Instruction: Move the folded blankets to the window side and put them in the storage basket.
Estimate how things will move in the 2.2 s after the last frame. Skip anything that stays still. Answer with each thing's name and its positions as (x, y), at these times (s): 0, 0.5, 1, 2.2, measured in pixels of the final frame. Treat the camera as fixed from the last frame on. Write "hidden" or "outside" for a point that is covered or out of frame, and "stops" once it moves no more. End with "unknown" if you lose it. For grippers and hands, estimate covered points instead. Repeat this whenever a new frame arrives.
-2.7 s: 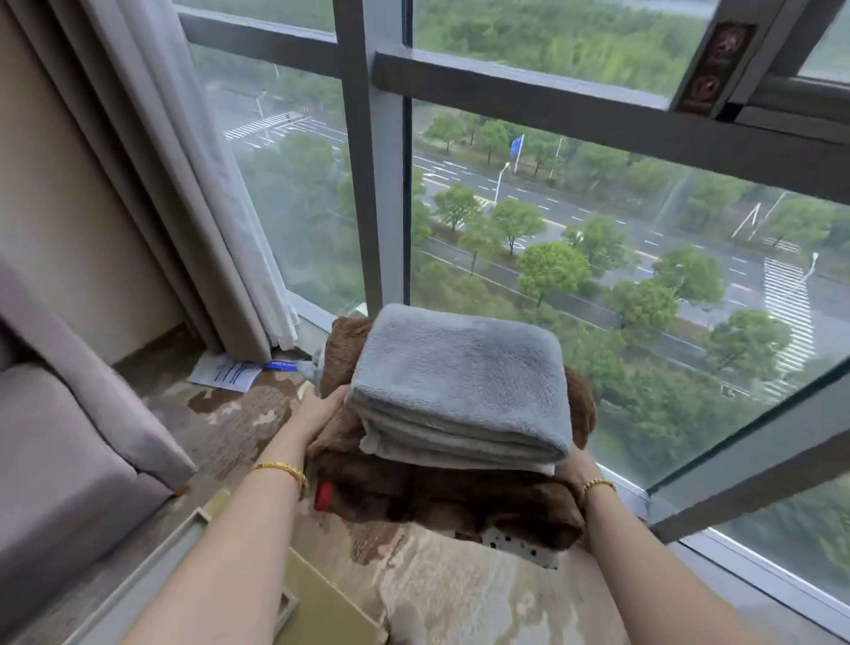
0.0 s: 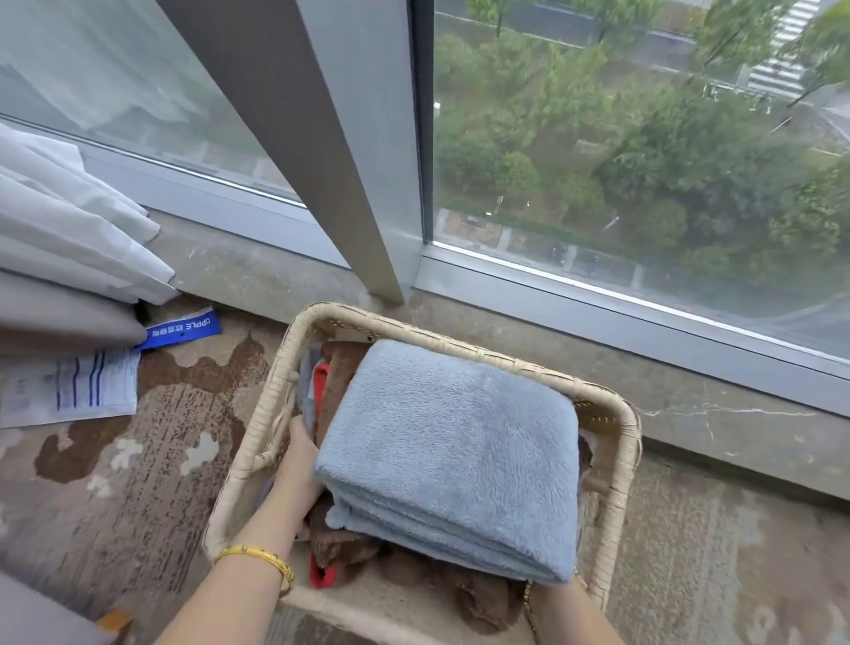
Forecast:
stack of folded gray and brown blankets: (449, 459) (450, 450) (450, 441) (444, 441)

